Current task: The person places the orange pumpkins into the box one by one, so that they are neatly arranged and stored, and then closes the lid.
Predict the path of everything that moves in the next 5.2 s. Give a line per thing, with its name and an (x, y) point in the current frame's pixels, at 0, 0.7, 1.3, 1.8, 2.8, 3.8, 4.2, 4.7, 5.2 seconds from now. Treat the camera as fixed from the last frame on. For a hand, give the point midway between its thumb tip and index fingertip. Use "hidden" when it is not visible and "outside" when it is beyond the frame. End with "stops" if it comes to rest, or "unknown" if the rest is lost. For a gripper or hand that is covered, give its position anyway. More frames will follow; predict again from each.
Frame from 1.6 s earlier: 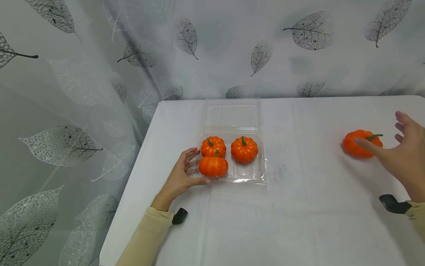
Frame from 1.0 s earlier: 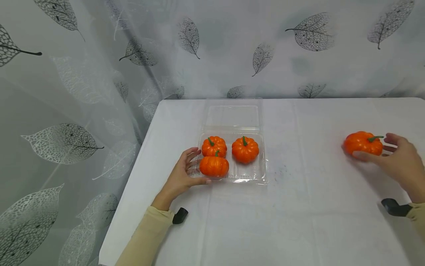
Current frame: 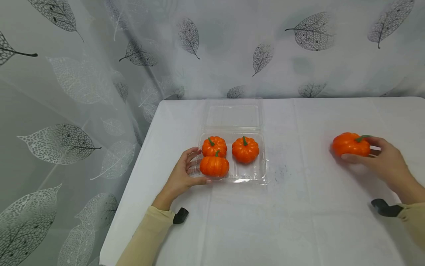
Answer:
small orange pumpkin: (351, 146) (304, 151) (273, 160) (256, 164) (248, 167) (247, 168) (247, 168) (246, 169) (244, 171)
right hand: (361, 145) (313, 149) (282, 158) (265, 160) (255, 166) (256, 171) (257, 172) (254, 172) (250, 173)

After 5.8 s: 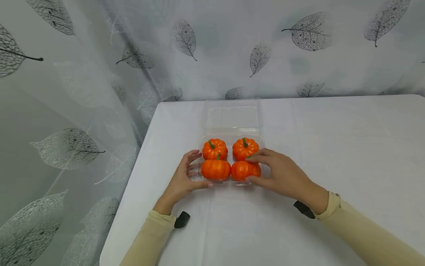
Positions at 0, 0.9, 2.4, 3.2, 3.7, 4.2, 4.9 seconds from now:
left hand: (207, 167) (181, 129) (175, 112) (185, 113) (184, 110) (178, 99) (183, 121)
right hand: (249, 172) (262, 154) (289, 104) unknown

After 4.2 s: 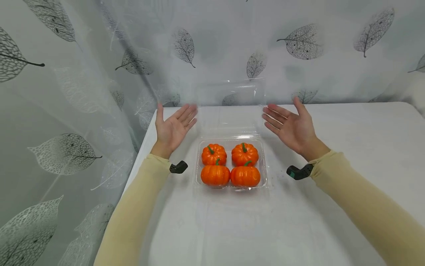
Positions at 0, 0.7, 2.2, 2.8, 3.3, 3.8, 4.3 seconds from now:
left hand: (177, 104) (183, 126) (196, 179) (197, 180) (197, 183) stops
right hand: (282, 101) (276, 127) (270, 188) (267, 194) (267, 194) (265, 193) (264, 191)

